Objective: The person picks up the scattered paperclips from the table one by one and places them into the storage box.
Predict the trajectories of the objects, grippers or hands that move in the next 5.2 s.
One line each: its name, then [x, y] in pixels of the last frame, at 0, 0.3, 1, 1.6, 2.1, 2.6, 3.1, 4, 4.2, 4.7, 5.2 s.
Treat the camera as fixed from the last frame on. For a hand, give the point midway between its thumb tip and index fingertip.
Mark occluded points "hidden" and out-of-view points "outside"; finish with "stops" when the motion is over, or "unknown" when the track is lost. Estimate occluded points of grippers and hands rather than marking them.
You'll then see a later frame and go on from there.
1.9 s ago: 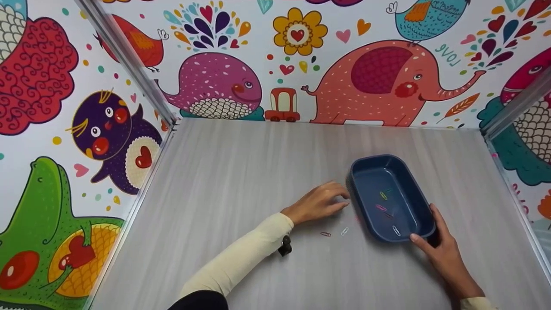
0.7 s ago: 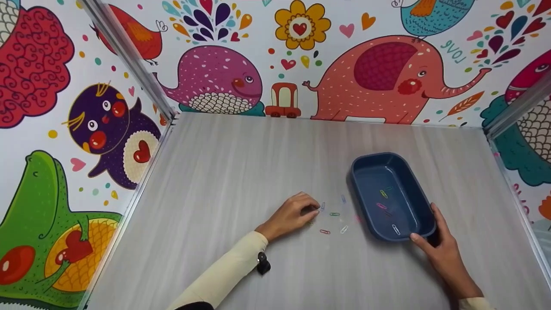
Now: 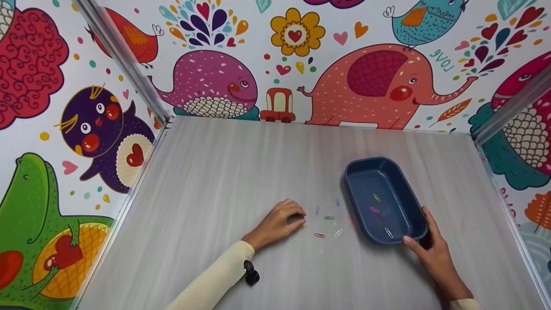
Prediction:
yellow paperclip: [304, 226] [304, 226] [304, 226] [304, 227] [303, 227] [303, 226] [303, 225] [304, 221] [305, 218] [310, 213] [318, 208]
left hand: [305, 223] [304, 227] [301, 230] [300, 230] [300, 230] [300, 229] [300, 229] [302, 224] [302, 221] [306, 216] [314, 212]

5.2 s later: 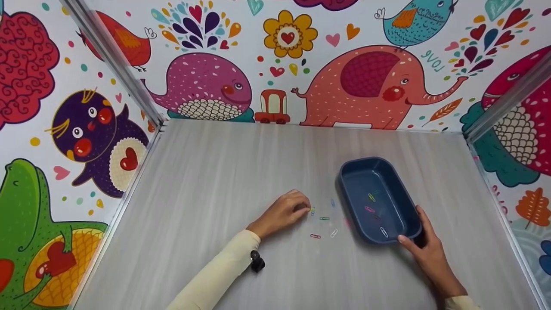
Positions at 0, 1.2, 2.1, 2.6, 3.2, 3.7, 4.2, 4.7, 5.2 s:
yellow paperclip: [313, 209] [337, 199] [356, 193] [366, 194] hidden hidden [366, 200] stops
left hand: [310, 213] [333, 202] [353, 197] [364, 197] [369, 202] [368, 201] [366, 200] [371, 201] [368, 195]

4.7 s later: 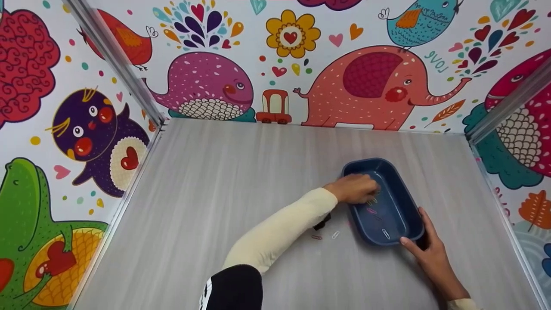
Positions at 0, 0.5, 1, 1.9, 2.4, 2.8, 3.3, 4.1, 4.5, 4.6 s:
left hand: [372, 203] [370, 196] [359, 195] [331, 201] [323, 205] [319, 214] [315, 213] stops

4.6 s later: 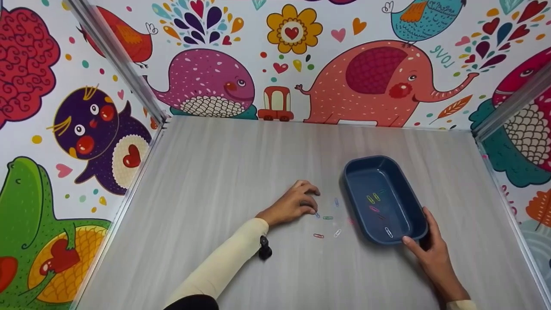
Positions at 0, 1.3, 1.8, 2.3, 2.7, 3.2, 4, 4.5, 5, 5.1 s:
blue paperclip: [317, 215] [316, 204] [320, 201] [329, 198] [335, 196] [348, 195] [360, 191] [367, 193] [372, 199] [372, 199]
left hand: [316, 215] [312, 207] [315, 206] [324, 201] [332, 200] [343, 198] [357, 194] [363, 195] [368, 202] [369, 202]

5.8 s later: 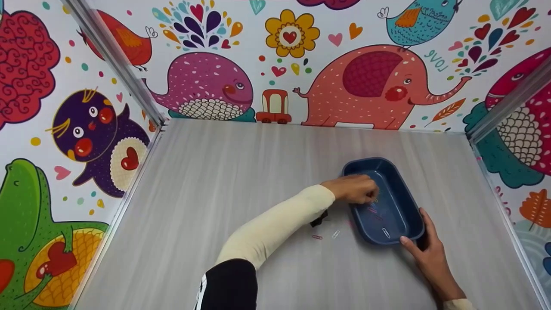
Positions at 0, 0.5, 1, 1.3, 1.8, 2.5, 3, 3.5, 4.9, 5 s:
left hand: [370, 205] [375, 204] [377, 205] [383, 204] [379, 198] [366, 198] [348, 199] [339, 206] [329, 216] [329, 216]

